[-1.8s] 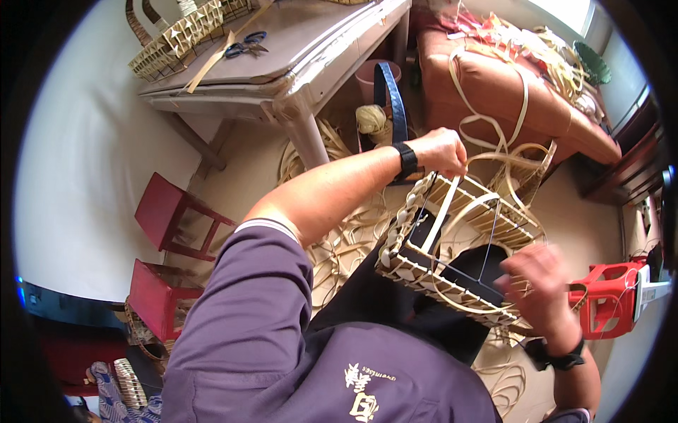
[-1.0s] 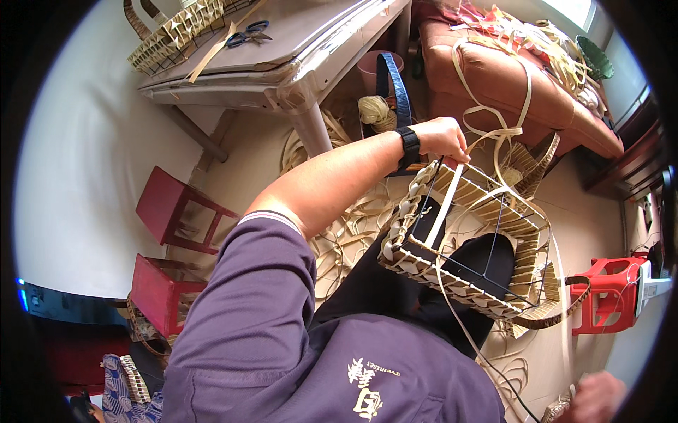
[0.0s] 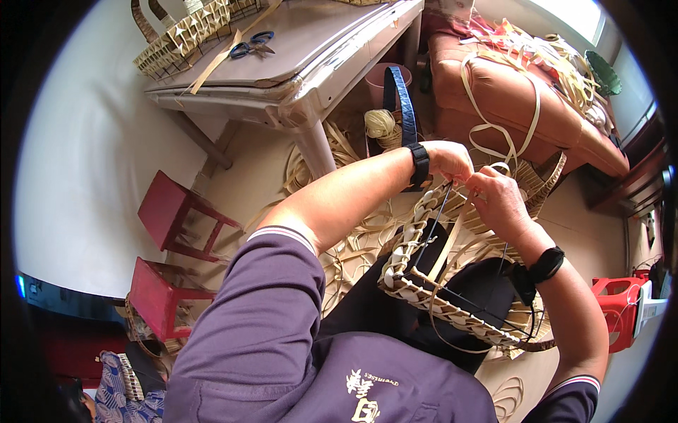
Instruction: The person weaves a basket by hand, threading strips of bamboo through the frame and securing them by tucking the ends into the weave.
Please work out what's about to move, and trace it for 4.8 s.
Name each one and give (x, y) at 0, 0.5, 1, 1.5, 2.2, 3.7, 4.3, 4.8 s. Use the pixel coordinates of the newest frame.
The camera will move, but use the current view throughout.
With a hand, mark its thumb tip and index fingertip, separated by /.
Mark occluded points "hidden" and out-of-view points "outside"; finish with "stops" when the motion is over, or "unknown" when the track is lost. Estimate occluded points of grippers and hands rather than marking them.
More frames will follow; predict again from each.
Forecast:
partly woven wire-frame basket: (464, 264) (469, 269) (470, 268) (470, 273) (471, 271) (478, 245) (476, 247) (485, 248)
long bamboo weaving strip: (453, 233) (465, 230) (465, 229) (473, 224) (478, 230) (440, 231) (412, 254) (431, 245)
left hand: (476, 198)/(477, 202) (487, 196)/(489, 199) (489, 188)/(487, 181) (489, 211)/(490, 206) (493, 208)/(493, 202) (429, 279)/(429, 292) (401, 247)/(402, 246) (432, 262)/(440, 257)
right hand: (483, 201)/(479, 189) (487, 202)/(487, 195) (485, 202)/(485, 199) (501, 209)/(497, 203) (486, 213)/(482, 210) (461, 239)/(462, 232) (427, 279)/(424, 265) (429, 280)/(426, 269)

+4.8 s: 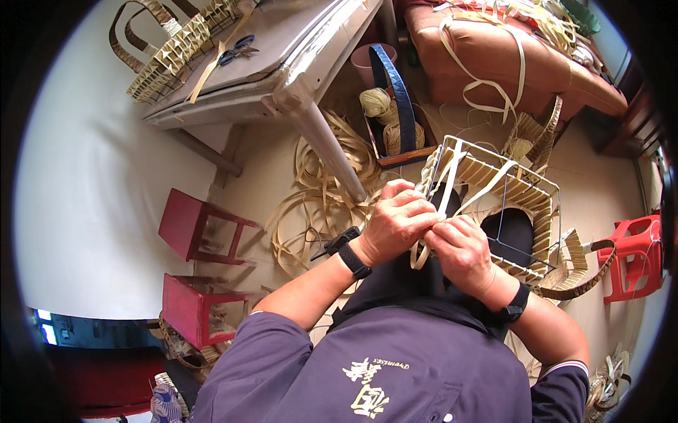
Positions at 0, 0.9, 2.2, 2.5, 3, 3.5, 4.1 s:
partly woven wire-frame basket: (489, 209) (488, 213) (492, 214) (478, 210) (477, 213) (470, 211) (475, 210)
long bamboo weaving strip: (436, 217) (461, 263) (495, 311) (455, 287) (473, 297) (457, 304) (487, 274)
left hand: (441, 234)/(448, 227) (443, 233)/(444, 230) (432, 233)/(438, 233) (423, 229)/(426, 229) (421, 236)/(423, 234) (411, 229)/(413, 229) (419, 230)/(421, 230)
right hand: (442, 252)/(436, 241) (496, 322)/(487, 316) (577, 385)/(582, 370) (501, 317)/(498, 286) (528, 328)/(525, 328) (532, 328)/(525, 315) (559, 340)/(555, 355)

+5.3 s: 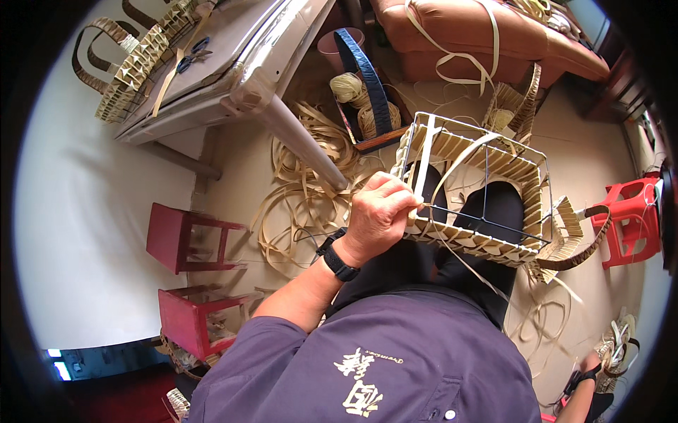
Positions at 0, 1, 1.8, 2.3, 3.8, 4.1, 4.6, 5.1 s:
partly woven wire-frame basket: (474, 190) (438, 190) (394, 154) (458, 178) (471, 178) (449, 172) (449, 178) (447, 173)
long bamboo weaving strip: (466, 266) (456, 270) (519, 226) (424, 232) (452, 278) (404, 238) (486, 289) (417, 264)
left hand: (420, 213)/(425, 213) (354, 213)/(363, 211) (284, 180)/(282, 177) (388, 200)/(393, 200) (415, 201)/(418, 202) (368, 195)/(380, 193) (368, 199)/(371, 199) (360, 189)/(367, 190)
right hand: (553, 310)/(552, 314) (518, 343)/(511, 335) unknown

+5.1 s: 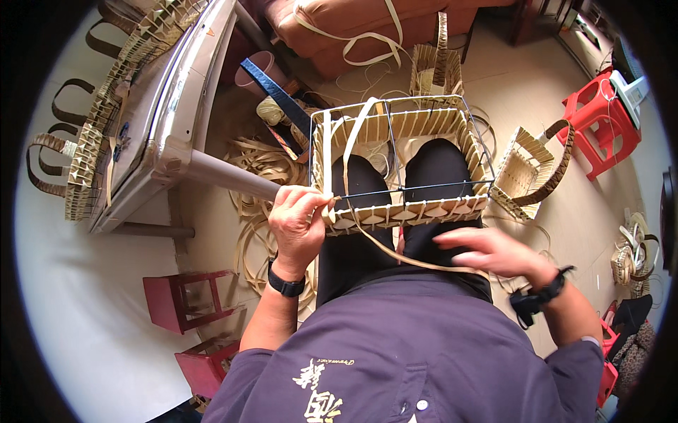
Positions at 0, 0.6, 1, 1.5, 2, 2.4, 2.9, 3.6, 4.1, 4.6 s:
partly woven wire-frame basket: (402, 165) (414, 165) (404, 165) (415, 162) (408, 161) (416, 161) (411, 160) (415, 155) (419, 153) (423, 160)
long bamboo weaving strip: (408, 260) (474, 233) (429, 256) (472, 233) (418, 234) (427, 214) (411, 226) (362, 158) (387, 211) (370, 159)
left hand: (327, 213)/(333, 211) (354, 212)/(360, 209) (341, 213)/(347, 211) (357, 209)/(362, 206) (350, 209)/(355, 207) (364, 207)/(366, 206) (358, 203)/(363, 202) (375, 199)/(378, 197) (385, 196)/(387, 195) (403, 187)/(393, 187)
right hand: (464, 265)/(447, 243) (592, 254)/(593, 261) (499, 254)/(482, 237) (589, 251)/(592, 259) (465, 262)/(446, 242) (593, 258)/(594, 263) (476, 257)/(460, 233) (491, 250)/(467, 213) (414, 247)/(414, 240) (408, 80)/(397, 115)

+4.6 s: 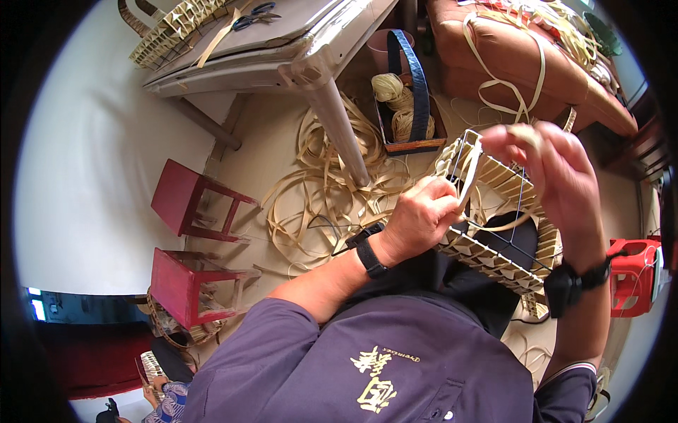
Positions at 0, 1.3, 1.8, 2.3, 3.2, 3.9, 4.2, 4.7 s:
long bamboo weaving strip: (467, 185) (443, 241) (438, 218) (444, 228) (465, 215) (445, 230) (452, 237) (448, 249)
left hand: (467, 224)/(461, 219) (451, 219)/(444, 219) (446, 212)/(440, 215) (442, 217)/(438, 216) (447, 218)/(446, 215) stops
right hand: (551, 153)/(523, 171) (453, 282)/(455, 223) (454, 233)/(443, 216) (454, 246)/(453, 267) (477, 224)/(482, 214) (462, 261)/(452, 238) (473, 306)/(466, 261) (474, 271)/(455, 252)

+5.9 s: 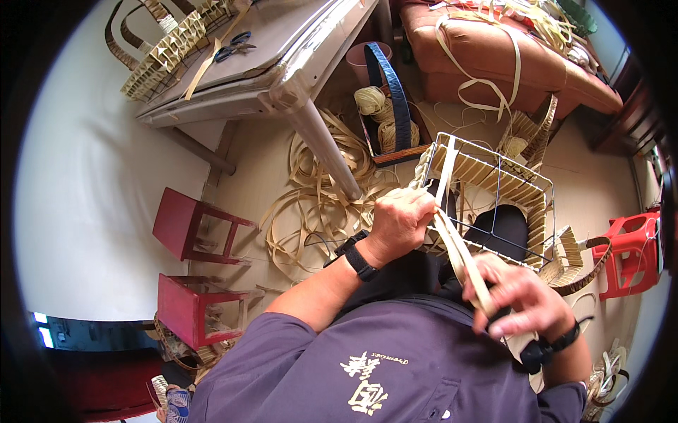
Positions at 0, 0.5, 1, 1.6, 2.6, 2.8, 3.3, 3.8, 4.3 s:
long bamboo weaving strip: (466, 262) (523, 283) (534, 263) (444, 233) (509, 282) (511, 289) (476, 267) (451, 247) (431, 232)
left hand: (438, 219)/(440, 219) (434, 214)/(436, 215) (439, 213)/(440, 214) (447, 219)/(443, 217) (435, 213)/(432, 213) (429, 211)/(425, 211) (430, 212)/(437, 206) (434, 222)/(442, 211) (427, 221)/(431, 216)

